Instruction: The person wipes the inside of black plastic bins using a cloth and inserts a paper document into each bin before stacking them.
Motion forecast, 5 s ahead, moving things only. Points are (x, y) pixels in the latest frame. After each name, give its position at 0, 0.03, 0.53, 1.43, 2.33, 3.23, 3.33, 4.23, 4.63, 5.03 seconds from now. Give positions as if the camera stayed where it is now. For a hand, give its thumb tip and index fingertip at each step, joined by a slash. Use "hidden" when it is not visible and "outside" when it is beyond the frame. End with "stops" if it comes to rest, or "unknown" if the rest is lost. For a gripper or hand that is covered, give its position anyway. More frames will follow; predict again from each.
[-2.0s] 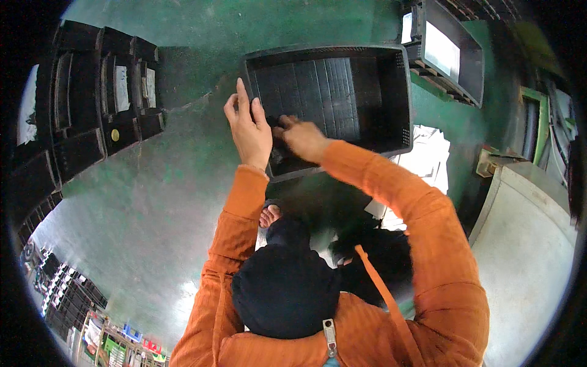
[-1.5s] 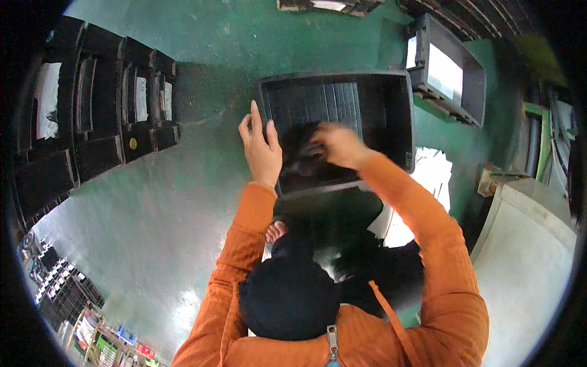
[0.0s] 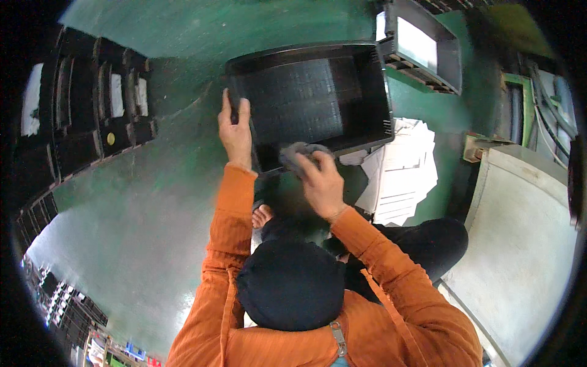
black plastic bin: (310, 105) (311, 105) (315, 105) (301, 101) (309, 100) (328, 145) (328, 145) (326, 108) (318, 101) (331, 76)
grey cleaning cloth: (303, 156) (293, 158) (241, 62) (414, 101) stops
white sheet with printed table: (404, 171) (404, 171) (404, 171) (402, 168) (445, 170) (364, 104) (355, 103) (319, 109) (310, 103) (335, 104)
left hand: (240, 103)/(228, 91) (234, 102)/(229, 92) (224, 103)/(236, 87) (219, 95)/(230, 94) (228, 93)/(226, 87) (253, 97)/(254, 86) (249, 95)/(251, 85) (266, 95)/(254, 80) (268, 130)/(235, 112) (206, 101)/(173, 69)
right hand: (310, 173)/(304, 154) (297, 174)/(290, 156) (244, 67)/(236, 56) (385, 147)/(400, 145) (453, 170)/(451, 172) (407, 158)/(442, 113) (384, 162)/(420, 118) (303, 124)/(313, 86) (314, 123)/(323, 86) (421, 114)/(449, 61)

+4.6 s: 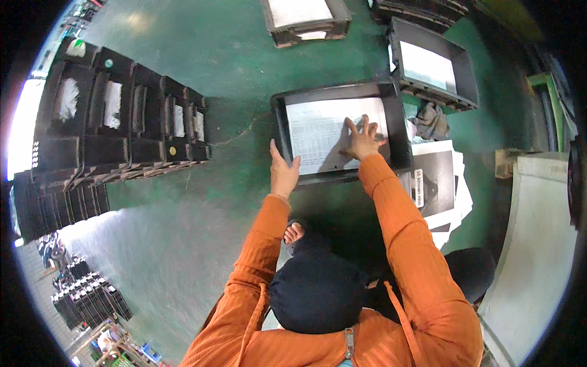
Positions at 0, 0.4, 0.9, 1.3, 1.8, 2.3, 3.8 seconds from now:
black plastic bin: (339, 131) (319, 102) hidden hidden (31, 151) (39, 136) hidden
white sheet with printed table: (335, 134) (308, 104) (162, 93) (67, 110) hidden hidden hidden
left hand: (298, 157)/(272, 142) (237, 124)/(216, 103) (29, 191)/(31, 189) (35, 185)/(43, 167) (37, 184)/(47, 166) unknown
right hand: (342, 153)/(348, 120) (406, 122)/(428, 68) unknown

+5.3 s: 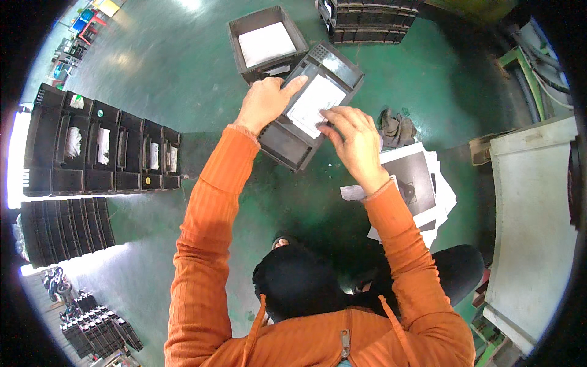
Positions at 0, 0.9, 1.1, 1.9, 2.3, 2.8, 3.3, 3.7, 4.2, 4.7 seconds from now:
grey cleaning cloth: (397, 128) (397, 128) (397, 128) (397, 128) (397, 128) (397, 128) (397, 128) (394, 126) (417, 77) (309, 118)
dusty black plastic bin: (310, 106) (300, 107) (300, 101) (318, 164) (309, 174) (299, 175) (258, 140) (261, 161) (292, 156) (268, 156)
small white label: (316, 106) (314, 105) (342, 94) (375, 142) stops
smudged white paper sheet: hidden hidden hidden (314, 168) (310, 176) (361, 168) (371, 223) stops
left hand: (304, 78)/(283, 92) (304, 75)/(284, 90) (301, 72)/(281, 84) (319, 224)/(304, 212) (313, 238)/(305, 232) (307, 239)/(307, 228) (185, 178)/(201, 161) (198, 188)/(211, 175) (282, 215)/(279, 204) (244, 180)/(224, 167)
right hand: (325, 129)/(328, 114) (334, 120)/(324, 114) (357, 109)/(351, 102) (376, 129)/(381, 126) (322, 159)/(325, 130) (396, 158)/(393, 145) (406, 147)/(406, 145) (401, 128)/(402, 127) (467, 48)/(450, 36) unknown

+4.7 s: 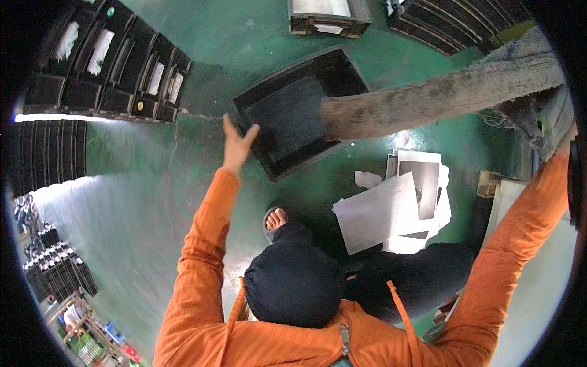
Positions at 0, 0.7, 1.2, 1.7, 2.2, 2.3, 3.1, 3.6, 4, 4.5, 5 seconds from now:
grey cleaning cloth: (397, 90) (266, 99) (282, 94) (337, 92) (287, 124) (316, 114) (283, 130) (325, 98) (320, 52) (324, 59) (382, 131)
dusty black plastic bin: (301, 112) (316, 125) (320, 127) stops
left hand: (254, 132)/(234, 111) (261, 119)/(249, 108) (265, 121)/(253, 109) (265, 122)/(252, 108) (266, 122)/(253, 105) (266, 123)/(253, 105) (267, 118)/(254, 107) (270, 117)/(258, 104) (271, 125)/(258, 104) (270, 125)/(257, 106) (266, 125)/(252, 106)

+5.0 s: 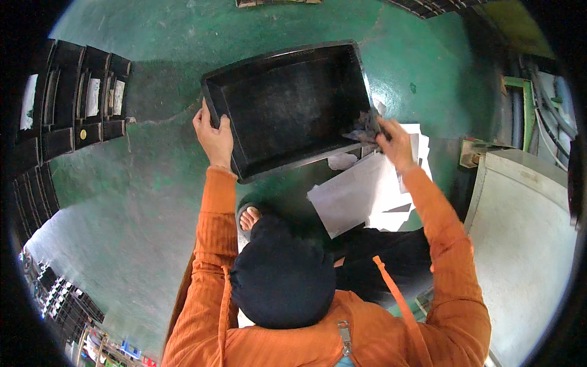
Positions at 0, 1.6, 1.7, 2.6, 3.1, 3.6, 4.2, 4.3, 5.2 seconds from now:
grey cleaning cloth: (367, 129) (292, 96) (300, 95) (316, 98) (270, 124) (237, 139) (231, 142) (238, 146) hidden
dusty black plastic bin: (288, 108) (304, 102) (304, 102) (306, 116) (321, 113) stops
sheet with dark photo and caption: (411, 147) (411, 147) (411, 147) (411, 147) (411, 147) (391, 148) (417, 158) (429, 160) (424, 145)
left hand: (224, 116)/(205, 98) (249, 109)/(231, 95) (249, 108)/(231, 95) (251, 116)/(237, 99) (291, 119)/(275, 102) (247, 127)/(251, 113) (230, 133)/(239, 119) (242, 134)/(262, 126) (370, 139)/(367, 118)
right hand: (378, 132)/(377, 114) (303, 100)/(291, 82) (309, 97)/(299, 80) (326, 89)/(323, 77) (343, 120)/(331, 109) (401, 160)/(413, 159) (438, 156)/(440, 161) (447, 154)/(447, 158) (464, 139)/(449, 121)

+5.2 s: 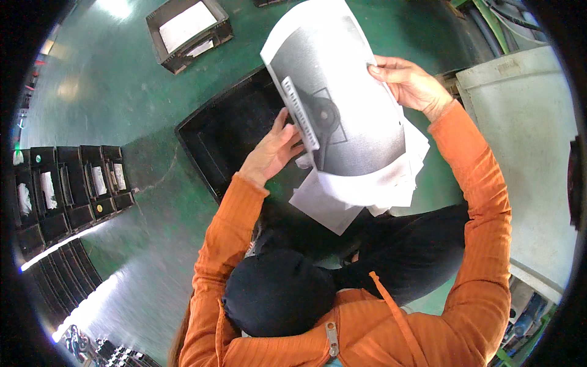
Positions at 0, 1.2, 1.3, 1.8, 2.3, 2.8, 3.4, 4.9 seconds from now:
dusty black plastic bin: (234, 136) (234, 136) (234, 136) (234, 136) (179, 205) (130, 252) stops
sheet with dark photo and caption: (335, 101) (232, 142) (234, 139) (260, 139) (199, 195) (135, 247) (127, 244) (127, 244)
left hand: (289, 126)/(296, 111) (226, 108)/(230, 95) (228, 104)/(231, 90) (210, 165)/(183, 159) (168, 241)/(150, 236) (158, 252)/(145, 247) (247, 128)/(216, 112) (249, 136)/(215, 117)
right hand: (374, 68)/(353, 63) (252, 103)/(237, 70) (250, 145)/(233, 109) (272, 155)/(260, 127) (256, 112)/(246, 94) (251, 133)/(242, 120) (294, 22)/(297, 19) outside/(320, 1)

